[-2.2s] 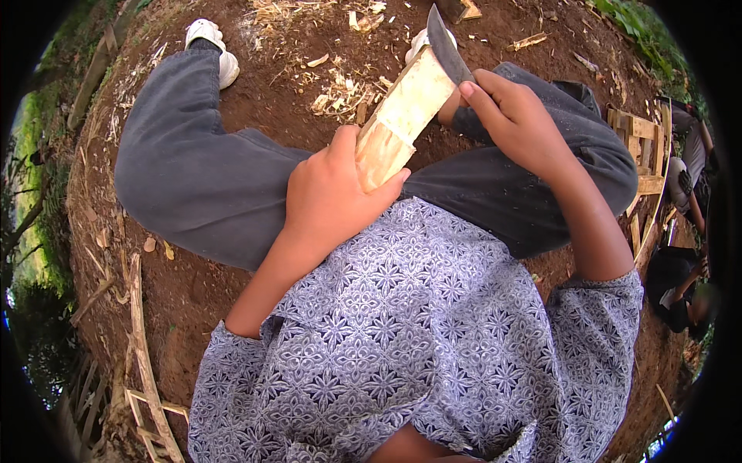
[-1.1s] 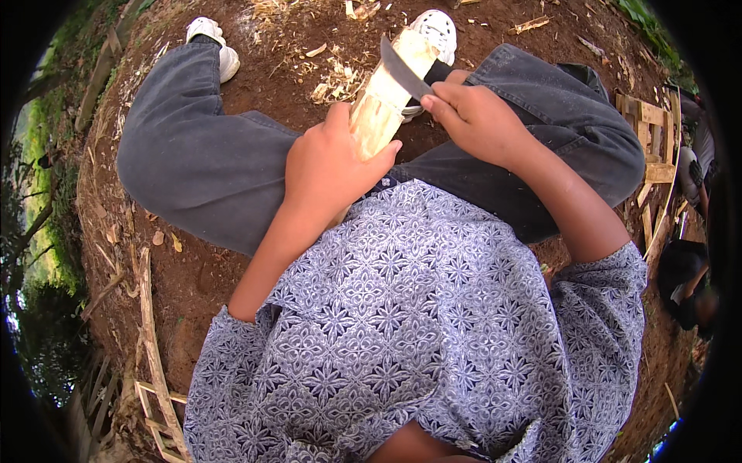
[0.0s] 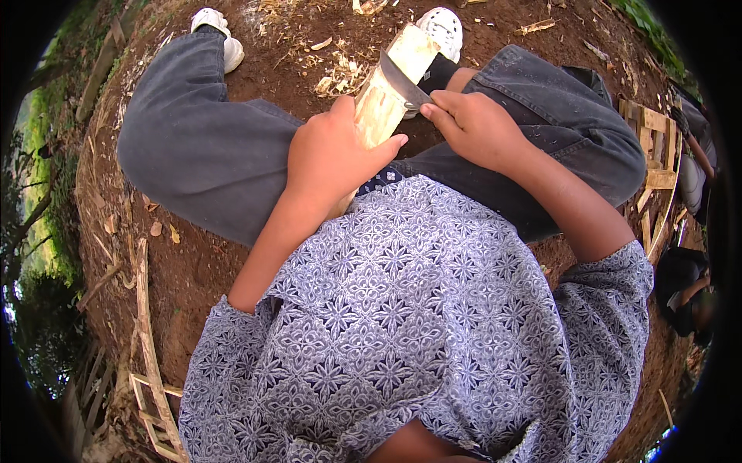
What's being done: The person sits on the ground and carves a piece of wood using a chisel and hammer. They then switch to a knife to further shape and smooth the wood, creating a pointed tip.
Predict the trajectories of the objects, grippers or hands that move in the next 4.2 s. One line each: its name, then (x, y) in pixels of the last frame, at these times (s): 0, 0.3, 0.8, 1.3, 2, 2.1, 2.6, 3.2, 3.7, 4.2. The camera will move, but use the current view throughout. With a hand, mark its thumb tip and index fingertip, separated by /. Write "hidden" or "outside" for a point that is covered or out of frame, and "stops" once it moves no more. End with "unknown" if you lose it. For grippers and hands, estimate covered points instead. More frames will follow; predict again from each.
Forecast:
pale tapered wooden plank: (381, 106) (381, 108) (381, 105) (383, 104) (382, 95) (381, 97) (366, 116) (320, 105) (328, 20) outside
curved knife with wooden handle: (415, 96) (415, 96) (422, 77) (428, 70) (454, 71) (459, 71) (530, 43) outside hidden outside
left hand: (398, 139)/(351, 124) (399, 140)/(352, 123) (398, 139)/(353, 120) (398, 140)/(353, 123) (400, 141)/(349, 113) (400, 150)/(346, 105) (335, 214)/(300, 149) (328, 175)/(260, 79) (348, 102)/(285, 8) (340, 63)/outside
right hand: (432, 97)/(444, 104) (431, 97)/(444, 108) (433, 79)/(448, 90) (433, 84)/(456, 97) (472, 93)/(453, 56) (470, 100)/(456, 58) (531, 93)/(524, 31) (491, 70)/(459, 1) unknown

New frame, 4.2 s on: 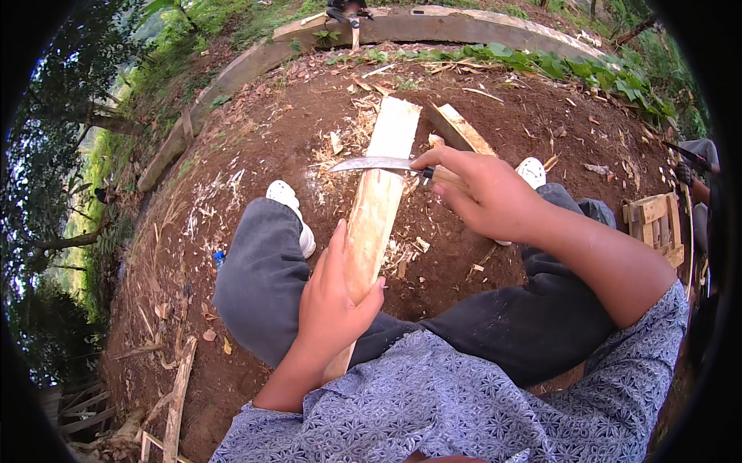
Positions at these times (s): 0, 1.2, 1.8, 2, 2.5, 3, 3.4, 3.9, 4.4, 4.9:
curved knife with wooden handle: (400, 166) (447, 129) (450, 134) (434, 188) (411, 169) (405, 181) (451, 132) (434, 152) (437, 152) (427, 166)
left hand: (379, 282)/(342, 222) (384, 294)/(343, 263) (381, 298)/(341, 268) (381, 301)/(341, 271) (378, 296)/(337, 270) (375, 297)/(336, 271) stops
right hand: (448, 181)/(432, 158) (472, 163)/(462, 150) (471, 171)/(462, 155) (465, 201)/(457, 189) (469, 203)/(432, 158) (472, 209)/(436, 177) (488, 152)/(470, 132) (468, 171)/(450, 147) (469, 169)/(448, 151) (460, 181)/(439, 165)

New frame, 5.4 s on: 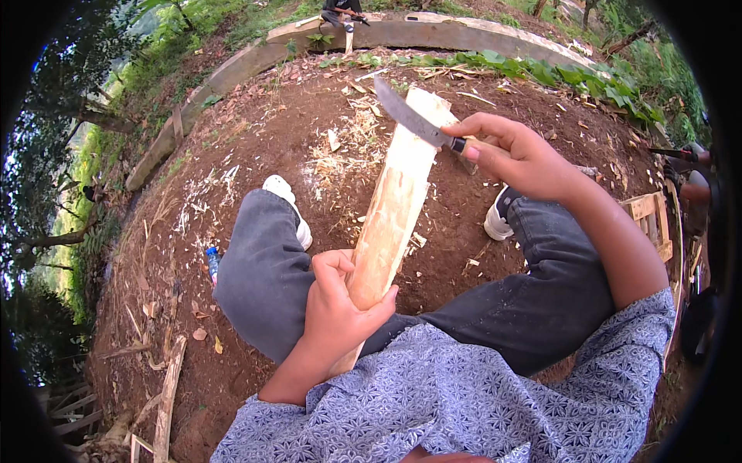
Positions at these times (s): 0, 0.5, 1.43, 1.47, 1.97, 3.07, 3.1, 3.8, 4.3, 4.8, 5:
pale tapered wooden plank: (390, 220) (389, 221) (364, 205) (366, 203) (363, 214) (367, 220) (372, 224) (372, 272) (359, 220) (366, 275) (358, 291)
curved knife with wooden handle: (436, 135) (431, 157) (438, 95) (440, 88) (503, 32) (500, 68) (495, 68) (413, 114) (360, 152) (349, 206) (373, 206)
left hand: (386, 291)/(346, 265) (386, 290)/(345, 263) (364, 275)/(330, 241) (366, 277)/(330, 237) (356, 283)/(337, 226) (380, 204)/(399, 192) (389, 212)/(408, 200) (376, 255)/(387, 247) (366, 204)/(361, 180) (287, 306)/(362, 274) (309, 304)/(356, 277)
right hand: (466, 154)/(446, 138) (465, 164)/(444, 147) (467, 130)/(455, 111) (471, 125)/(460, 107) (518, 65)/(510, 64) (494, 108)/(503, 92) (489, 113)/(499, 93) (432, 171)/(433, 134) (386, 215)/(375, 160) (388, 242)/(374, 206) (396, 244)/(389, 206)

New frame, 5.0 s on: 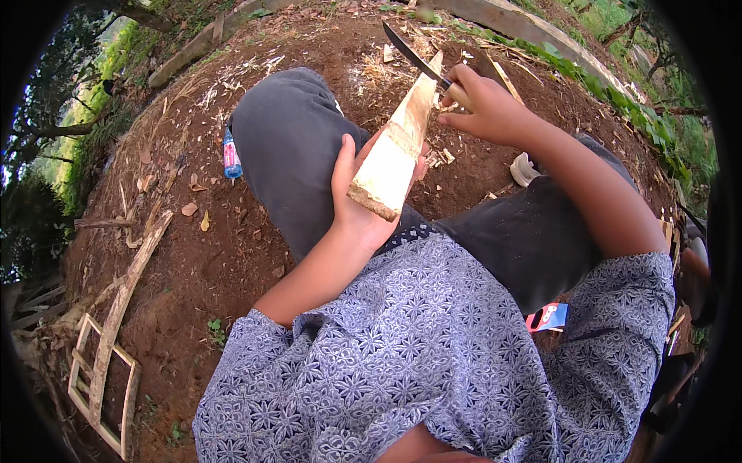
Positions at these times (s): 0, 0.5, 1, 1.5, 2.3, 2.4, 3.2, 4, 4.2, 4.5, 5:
pale tapered wooden plank: (401, 139) (405, 157) (399, 175) (397, 174) (403, 151) (402, 139) (392, 132) (390, 141) (390, 140) (388, 143) (396, 127)
curved knife with wooden handle: (434, 75) (398, 221) (389, 251) (388, 227) (399, 210) (401, 193) (382, 192) (369, 200) (368, 199) (371, 196) (385, 172)
left hand: (348, 133)/(400, 128) (380, 151)/(403, 140) (381, 160)/(404, 144) (377, 159)/(397, 143) (336, 160)/(386, 131) (316, 182)/(378, 125) (308, 193)/(360, 129) (312, 197)/(360, 134) (314, 195)/(360, 135) (310, 194)/(357, 137) (317, 168)/(365, 115)
right hand: (445, 115)/(446, 82) (429, 248)/(409, 222) (416, 275)/(404, 257) (414, 253)/(407, 240) (425, 235)/(414, 217) (427, 223)/(414, 204) (414, 239)/(396, 202) (401, 238)/(384, 210) (397, 238)/(384, 210) (400, 235)/(384, 209) (413, 205)/(403, 177)

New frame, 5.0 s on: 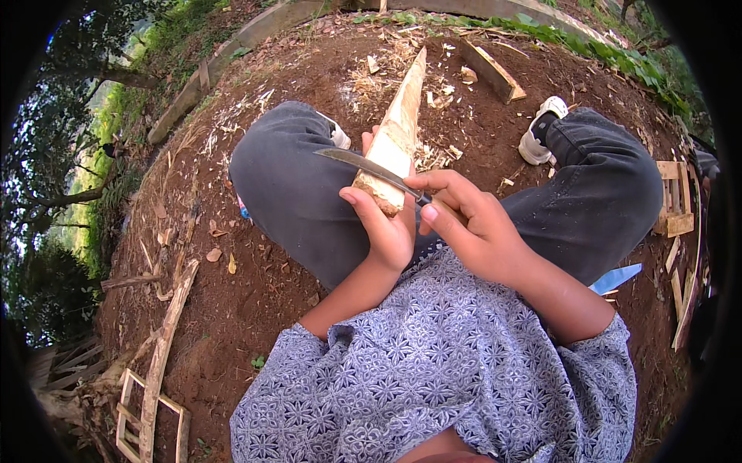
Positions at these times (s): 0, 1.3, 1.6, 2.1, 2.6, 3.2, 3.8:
pale tapered wooden plank: (397, 134) (420, 41) (420, 45) (426, 44) (430, 47) (430, 43) (427, 39)
curved knife with wooden handle: (395, 182) (427, 52) (398, 62) (400, 57) (397, 60) (417, 44) (418, 27)
left hand: (327, 191)/(364, 130) (421, 101)/(338, 60) (420, 107)/(336, 76) (437, 117)/(351, 68) (432, 116)/(357, 74) (438, 114)/(358, 70) (429, 108)/(347, 72)
right hand: (429, 208)/(414, 182) (482, 102)/(456, 72) (485, 119)/(453, 79) (486, 117)/(453, 80) (484, 115)/(452, 76) (485, 106)/(456, 63) (489, 95)/(463, 51)

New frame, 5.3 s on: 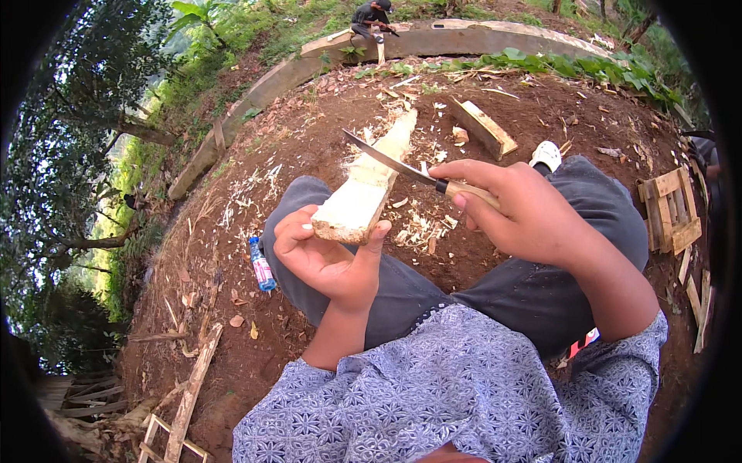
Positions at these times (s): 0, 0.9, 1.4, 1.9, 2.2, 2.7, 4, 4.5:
pale tapered wooden plank: (373, 174) (351, 171) (361, 161) (375, 161) (383, 155) (377, 159) (389, 160) (384, 159)
curved knife with wooden handle: (422, 177) (391, 187) (368, 183) (380, 189) (377, 194) (378, 185) (379, 194) (380, 165)
left hand: (387, 228)/(303, 224) (378, 246)/(280, 228) (326, 235)/(262, 228) (324, 231)/(274, 224) (354, 236)/(279, 224) (328, 231)/(275, 220) (364, 244)/(287, 228) (339, 235)/(284, 223)
right hand: (457, 201)/(440, 182) (433, 194)/(421, 185) (406, 193)/(396, 185) (415, 209)/(412, 200) (406, 212)/(406, 205) (401, 198)/(401, 203) (400, 214)/(412, 210) (409, 183)/(400, 193)

